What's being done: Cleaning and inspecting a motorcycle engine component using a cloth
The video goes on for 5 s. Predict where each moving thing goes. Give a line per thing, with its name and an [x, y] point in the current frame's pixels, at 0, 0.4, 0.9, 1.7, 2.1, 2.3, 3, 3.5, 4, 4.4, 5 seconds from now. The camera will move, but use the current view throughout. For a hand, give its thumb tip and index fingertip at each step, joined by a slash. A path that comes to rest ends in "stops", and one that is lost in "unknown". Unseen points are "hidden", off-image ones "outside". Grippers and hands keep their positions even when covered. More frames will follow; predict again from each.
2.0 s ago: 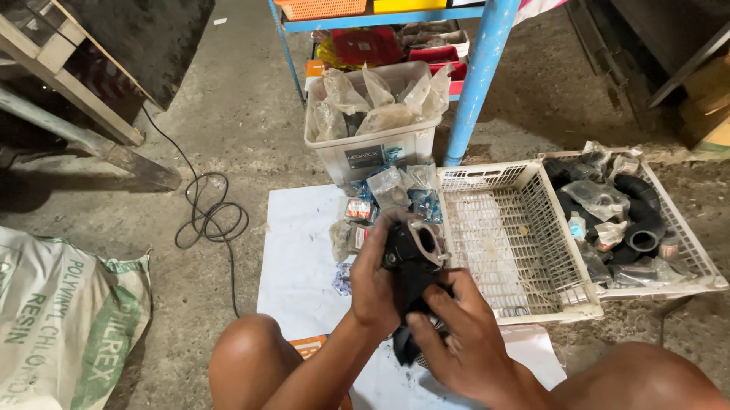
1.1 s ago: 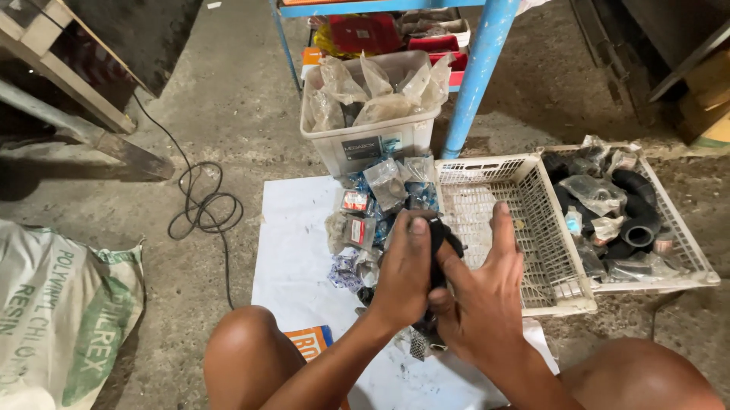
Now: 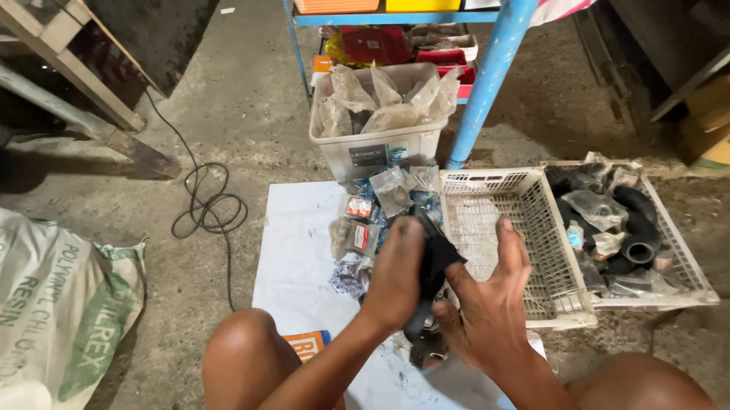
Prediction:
black intake manifold with metal flange: [424, 228] [424, 232] [416, 233] [441, 239] [448, 241] [450, 241] [449, 241] [436, 239] [431, 246] [430, 250] [421, 233]
black cloth: [433, 276] [434, 287] [427, 273] [445, 291] [453, 292] [451, 292] [460, 281] [455, 287] [452, 292] [437, 296] [436, 291]
left hand: [410, 234]/[423, 225] [404, 227]/[420, 235] [375, 216]/[412, 228] [420, 242]/[428, 218] [444, 252]/[446, 217] [452, 257]/[446, 217] [462, 262]/[446, 218] [407, 226]/[440, 245] [458, 239]/[430, 230] [403, 210]/[437, 238] [396, 210]/[433, 226]
right hand: [435, 302]/[441, 257] [436, 301]/[435, 262] [425, 296]/[424, 258] [458, 266]/[455, 249] [471, 256]/[461, 246] [466, 259]/[460, 234] [471, 252]/[476, 249] [492, 249]/[490, 245] [466, 261]/[465, 253] [465, 262]/[467, 258] [451, 283]/[460, 260]

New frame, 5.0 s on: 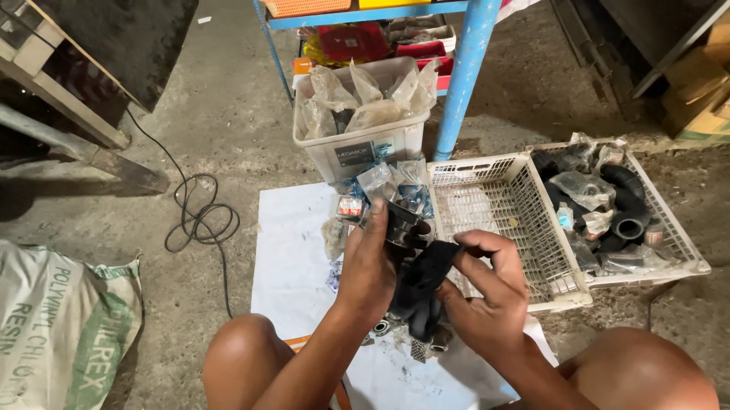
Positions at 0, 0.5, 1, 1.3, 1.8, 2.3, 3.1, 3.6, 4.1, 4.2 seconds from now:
black intake manifold with metal flange: [403, 228] [413, 234] [414, 233] [416, 235] [413, 237] [416, 237] [423, 232] [436, 231] stops
black cloth: [422, 285] [423, 283] [430, 283] [432, 286] [427, 290] [424, 292] [438, 288] [447, 295] stops
left hand: [376, 206]/[414, 220] [386, 214]/[417, 239] [397, 224]/[408, 215] [402, 227]/[408, 214] [394, 222]/[411, 224] [394, 225]/[413, 222] [431, 245]/[412, 200] [447, 257]/[422, 200] stops
right hand: [436, 276]/[444, 252] [427, 278]/[435, 248] [447, 283]/[437, 250] [443, 265]/[451, 255] [442, 262]/[437, 251] [435, 259]/[443, 239] [463, 260]/[450, 246] [471, 255]/[469, 243] stops

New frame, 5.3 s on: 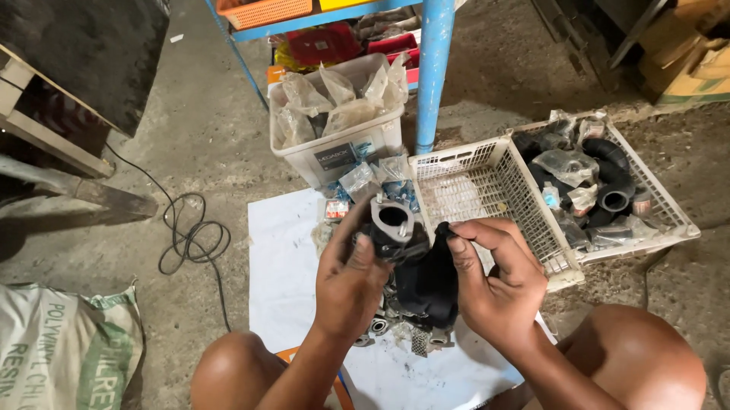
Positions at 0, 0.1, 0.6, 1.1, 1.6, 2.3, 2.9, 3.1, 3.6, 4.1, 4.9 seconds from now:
black intake manifold with metal flange: [395, 228] [395, 235] [374, 252] [373, 248] [375, 243] [387, 241] [388, 242] [386, 241] [390, 239] stops
black cloth: [429, 282] [427, 285] [402, 300] [405, 300] [431, 325] [397, 307] [401, 321] [397, 304] [399, 321] [403, 302] [418, 298]
left hand: [368, 241]/[376, 189] [360, 235]/[378, 194] [343, 222]/[362, 200] [345, 220]/[368, 202] [338, 222]/[359, 206] [367, 234]/[359, 206] [366, 231]/[363, 207] [362, 230]/[360, 210] [368, 232]/[366, 215] [365, 232]/[362, 215] [370, 239]/[365, 223]
right hand: [450, 243]/[457, 230] [447, 243]/[453, 232] [410, 272]/[406, 260] [426, 259]/[422, 250] [409, 279]/[404, 254] [396, 281]/[394, 265] [394, 278]/[398, 263] [399, 278]/[396, 262] [400, 276]/[394, 263] [409, 277]/[406, 257] [412, 277]/[428, 267]

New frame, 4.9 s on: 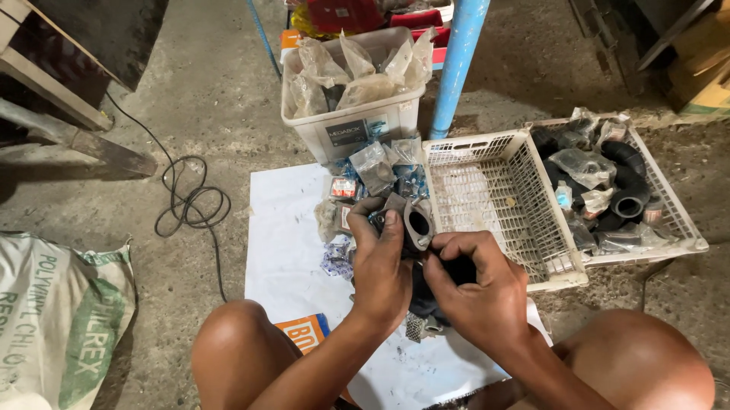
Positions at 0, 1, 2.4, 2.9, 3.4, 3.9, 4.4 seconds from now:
black intake manifold with metal flange: [413, 227] [417, 227] [406, 244] [400, 247] [405, 247] [405, 255] [404, 259]
black cloth: [437, 285] [454, 284] [439, 290] [427, 305] [439, 286] [433, 296] [434, 300]
left hand: [392, 219]/[386, 202] [390, 212]/[394, 199] [381, 213]/[388, 208] [388, 215]/[391, 201] [397, 219]/[400, 202] [390, 226]/[403, 216] [385, 230]/[405, 224]
right hand: [432, 263]/[451, 255] [453, 255]/[475, 258] [432, 265]/[450, 278] [435, 264]/[456, 283] [439, 263]/[466, 281] [439, 270]/[461, 289] [440, 274]/[459, 278]

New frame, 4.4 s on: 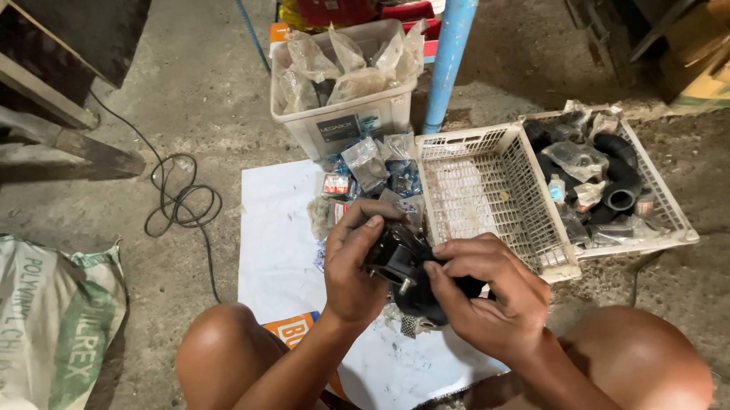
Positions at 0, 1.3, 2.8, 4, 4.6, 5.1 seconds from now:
black intake manifold with metal flange: [396, 255] [399, 259] [433, 226] [413, 230] [417, 247] [391, 208]
black cloth: [427, 296] [422, 304] [442, 283] [448, 252] [439, 253] [417, 226]
left hand: [376, 226]/[397, 219] [360, 226]/[390, 199] [437, 257]/[415, 192] [421, 252]/[412, 194] [425, 259]/[429, 216] [359, 202]/[397, 198]
right hand: [433, 270]/[452, 274] [424, 266]/[426, 235] [456, 242]/[456, 232] [473, 271]/[506, 223] [430, 317]/[436, 225] [371, 322]/[400, 240]

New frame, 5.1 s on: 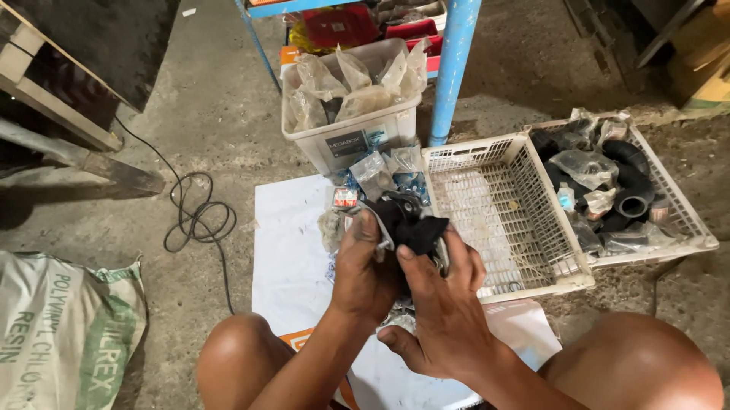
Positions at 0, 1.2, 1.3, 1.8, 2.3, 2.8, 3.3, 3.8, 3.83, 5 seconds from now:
black intake manifold with metal flange: [394, 220] [411, 240] [418, 246] [404, 254] [401, 251] [394, 237] [421, 244] [455, 228] [453, 228] [414, 249]
black cloth: [419, 237] [418, 259] [438, 255] [453, 296] [430, 254] [433, 312] [420, 286] [436, 297] [436, 297] [435, 265]
left hand: [363, 214]/[399, 210] [397, 244]/[404, 202] [418, 259]/[419, 215] [417, 286]/[408, 227] [413, 274]/[397, 212] [376, 249]/[394, 198] [410, 260]/[413, 205] [441, 275]/[424, 208] [443, 275]/[422, 201] [431, 269]/[412, 218]
right hand: [375, 331]/[402, 250] [399, 347]/[418, 267] [408, 347]/[425, 265] [436, 350]/[434, 263] [421, 340]/[429, 249] [426, 366]/[447, 289] [409, 298]/[449, 243] [451, 259]/[474, 205] [449, 259]/[472, 204] [435, 314]/[434, 218]

